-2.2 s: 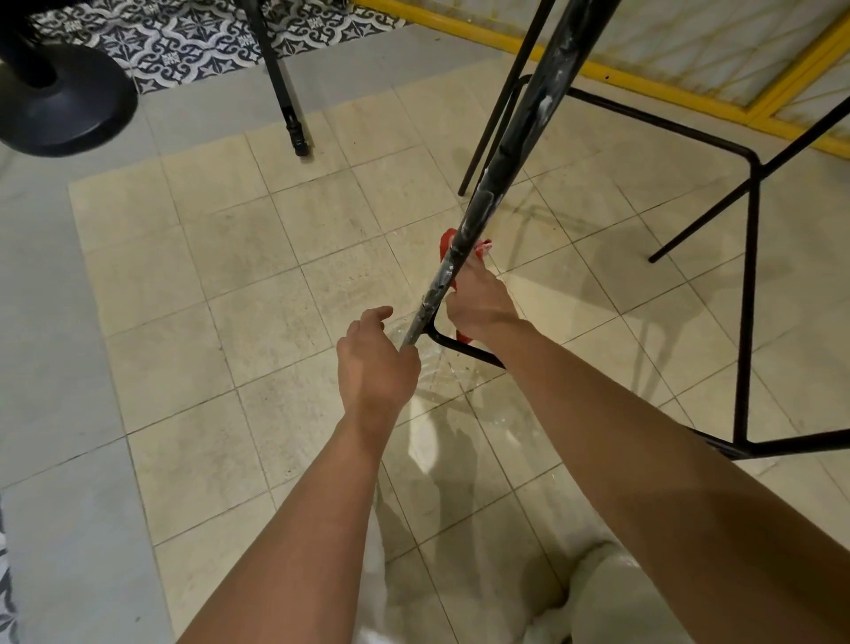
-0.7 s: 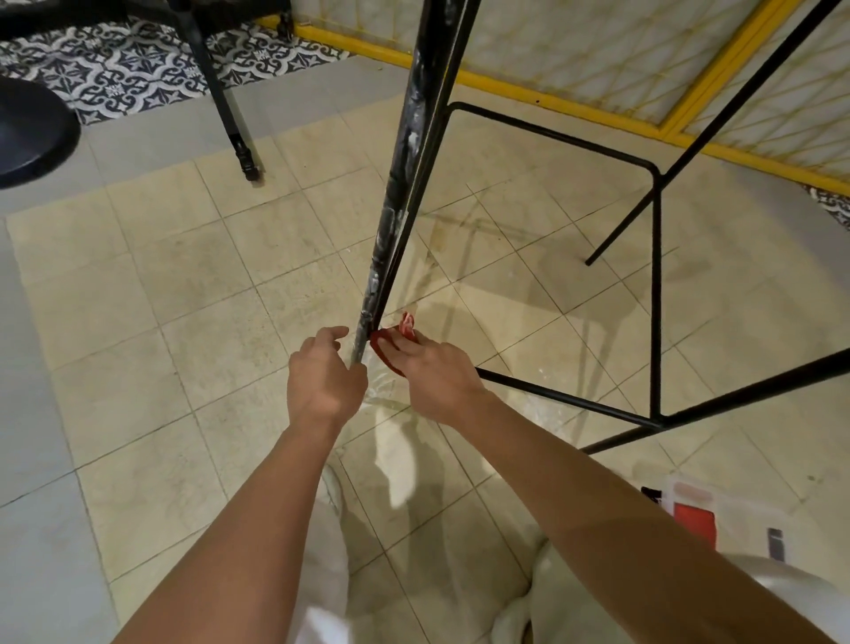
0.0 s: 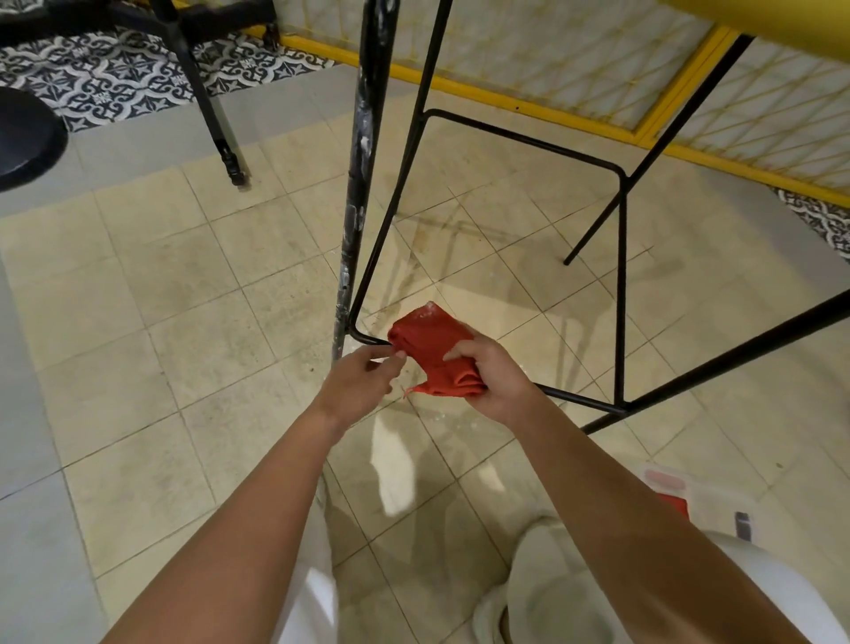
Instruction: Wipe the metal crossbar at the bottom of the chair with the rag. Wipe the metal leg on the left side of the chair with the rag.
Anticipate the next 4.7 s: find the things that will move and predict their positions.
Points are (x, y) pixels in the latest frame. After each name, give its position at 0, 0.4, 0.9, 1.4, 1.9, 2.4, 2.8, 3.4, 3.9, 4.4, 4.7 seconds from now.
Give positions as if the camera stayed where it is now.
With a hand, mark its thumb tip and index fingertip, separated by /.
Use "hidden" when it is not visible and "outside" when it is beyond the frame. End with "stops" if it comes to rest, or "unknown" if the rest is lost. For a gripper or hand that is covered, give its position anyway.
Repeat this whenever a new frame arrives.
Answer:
red rag: (433, 351) (431, 366) (416, 334) (364, 310) (383, 290) (352, 271) (340, 303) (362, 329) (365, 325) (472, 281) hidden
left hand: (404, 349)/(399, 349) (416, 323)/(419, 322) (349, 341)/(355, 341) (327, 331)/(326, 331) (327, 320)/(328, 321) (325, 322)/(324, 320) (333, 322)/(318, 314) (333, 325)/(320, 312) (301, 326)/(292, 308) (485, 233)/(434, 196) unknown
right hand: (439, 358)/(424, 328) (426, 324)/(424, 331) (409, 298)/(417, 289) (371, 344)/(356, 313) (390, 303)/(382, 267) (376, 295)/(357, 262) (367, 334)/(339, 309) (394, 354)/(359, 325) (365, 297)/(364, 264) (386, 280)/(501, 167) unknown

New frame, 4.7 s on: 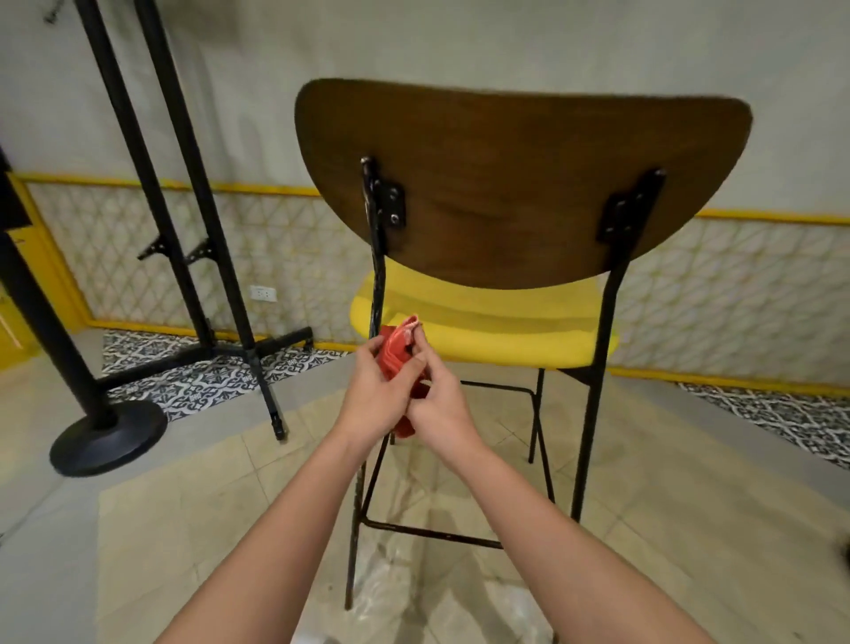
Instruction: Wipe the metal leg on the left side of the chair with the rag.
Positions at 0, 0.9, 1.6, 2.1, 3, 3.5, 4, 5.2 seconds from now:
red rag: (400, 359) (364, 186) (373, 170) (368, 203) (373, 179) (384, 250) (374, 214) (371, 220)
left hand: (420, 352)/(391, 336) (356, 170)/(351, 159) (365, 161)/(364, 145) (355, 171)/(350, 163) (362, 175)/(365, 143) (377, 255)/(373, 221) (366, 220)/(364, 183) (359, 208)/(351, 184)
right hand: (391, 390)/(411, 329) (442, 195)/(424, 140) (456, 217)/(427, 150) (460, 222)/(428, 155) (460, 222)/(427, 156) (459, 225)/(426, 158) (459, 225)/(426, 157) (452, 227)/(421, 166)

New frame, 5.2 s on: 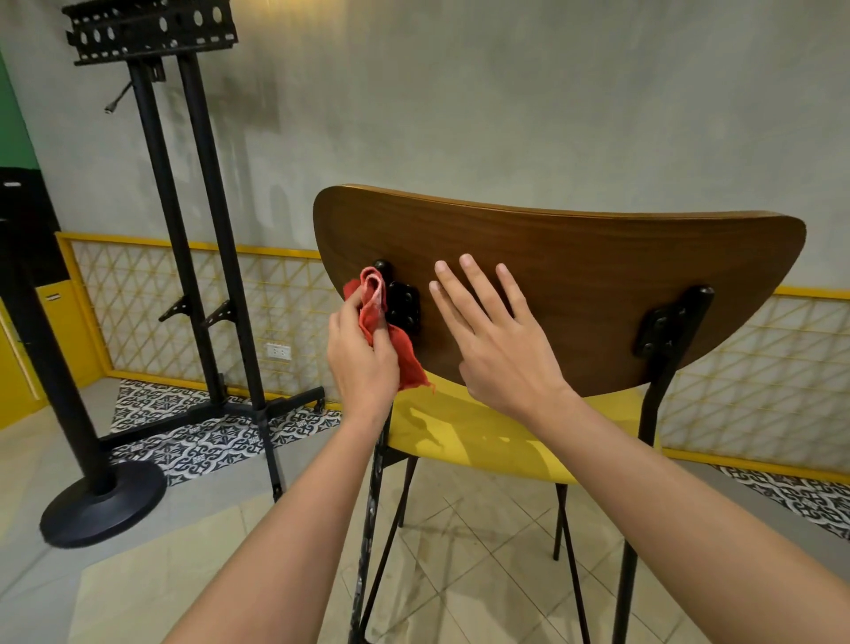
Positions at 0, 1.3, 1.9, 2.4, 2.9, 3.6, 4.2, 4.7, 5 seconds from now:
red rag: (385, 325) (392, 364) (388, 357) (394, 390) (381, 413) (392, 355) (395, 396) (352, 443) (350, 460)
left hand: (373, 314)/(366, 288) (387, 341)/(370, 320) (397, 333)/(375, 324) (389, 356)/(372, 343) (376, 365)/(372, 355) (396, 330)/(375, 320) (392, 363)/(375, 354) (379, 386)/(389, 402) (376, 403)/(382, 425)
right hand: (473, 338)/(441, 277) (466, 360)/(431, 313) (471, 360)/(433, 314) (471, 363)/(434, 315) (469, 363)/(433, 313) (470, 365)/(434, 316) (474, 373)/(444, 329) stops

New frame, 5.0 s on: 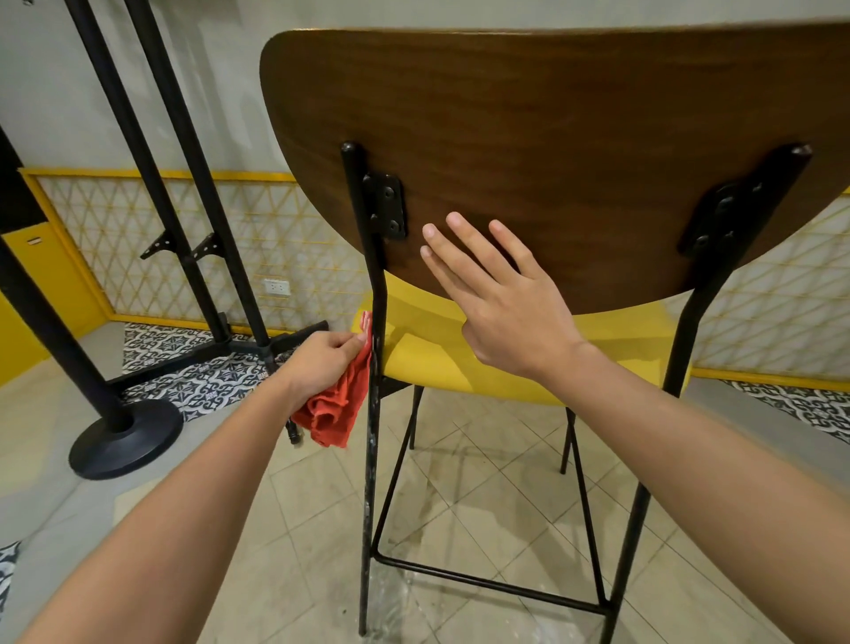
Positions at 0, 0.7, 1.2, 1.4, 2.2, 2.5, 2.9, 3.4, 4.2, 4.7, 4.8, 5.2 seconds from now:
red rag: (340, 393) (356, 380) (376, 365) (373, 381) (379, 377) (382, 352) (419, 412) (426, 364) (386, 366) (367, 398) (361, 396) (351, 374)
left hand: (365, 330)/(375, 354) (367, 310)/(375, 316) (378, 313)/(375, 312) (382, 336)/(363, 328) (384, 341)/(362, 334) (391, 339)/(367, 334) (409, 362)/(397, 355) (340, 348)/(341, 330) (342, 333)/(371, 335) (317, 366)/(347, 368) (317, 366)/(346, 368) (318, 370)/(346, 377)
right hand: (476, 295)/(433, 237) (468, 305)/(433, 247) (461, 379)/(433, 331) (464, 382)/(449, 342) (447, 393)/(435, 354) (448, 391)/(434, 353) (411, 359)/(403, 362) (423, 333)/(437, 314) (407, 385)/(387, 336) (389, 398)/(377, 379) (386, 389)/(374, 371) (375, 362)/(373, 359)

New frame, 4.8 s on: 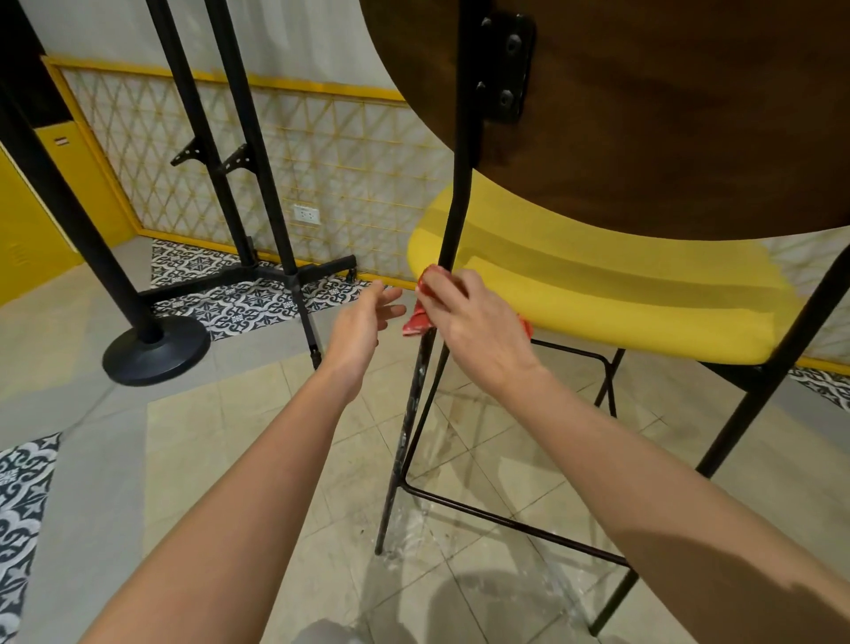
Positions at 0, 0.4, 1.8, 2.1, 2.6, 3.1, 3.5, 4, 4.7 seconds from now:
red rag: (422, 319) (416, 293) (443, 311) (431, 340) (426, 339) (429, 353) (497, 344) (475, 361) (426, 406)
left hand: (376, 280)/(404, 288) (375, 286)/(406, 297) (395, 289)/(420, 294) (398, 288)/(428, 298) (392, 290)/(420, 299) (396, 294)/(423, 304) (377, 310)/(402, 318) (363, 326)/(386, 333) (377, 351)/(397, 355)
right hand: (454, 313)/(437, 294) (446, 280)/(440, 279) (459, 334)/(455, 280) (458, 363)/(443, 313) (437, 362)/(437, 307) (444, 369)/(435, 319) (425, 344)/(414, 320) (408, 353)/(410, 346) (443, 409)/(419, 387)

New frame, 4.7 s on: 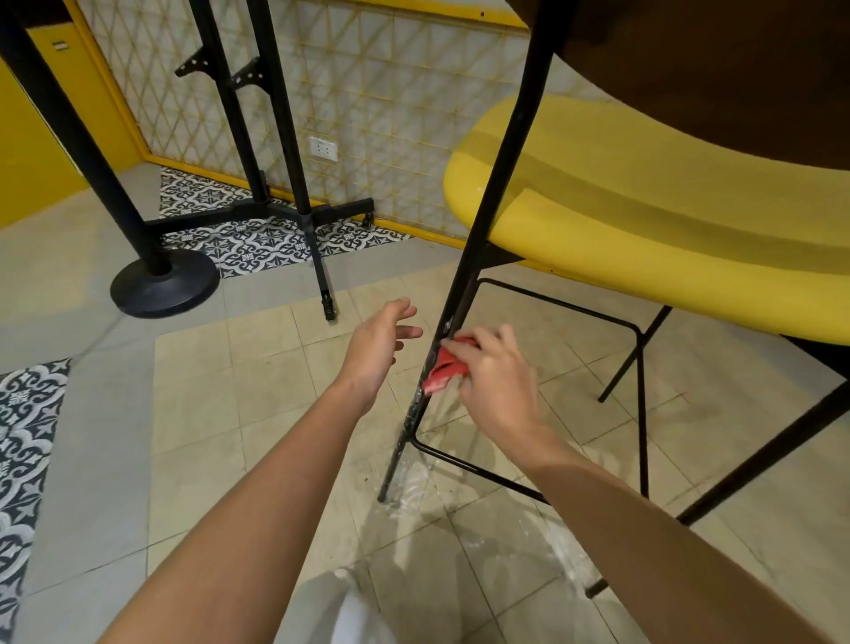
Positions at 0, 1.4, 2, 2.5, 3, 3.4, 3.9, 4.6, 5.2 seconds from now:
red rag: (450, 364) (439, 340) (438, 380) (454, 408) (396, 378) (423, 394) (428, 369) (418, 409) (432, 390)
left hand: (401, 297)/(421, 304) (399, 291)/(421, 301) (396, 308)/(415, 316) (428, 343)/(423, 346) (392, 365)/(391, 337) (416, 364)/(417, 341) (416, 345)/(421, 323) (405, 380)/(415, 368) (425, 368)/(416, 347)
right hand: (469, 369)/(444, 341) (439, 307)/(446, 298) (428, 346)/(437, 335) (454, 365)/(454, 369) (463, 350)/(453, 357) (467, 321)/(440, 329) (467, 325)/(440, 335) (477, 351)/(446, 366) (481, 353)/(448, 367)

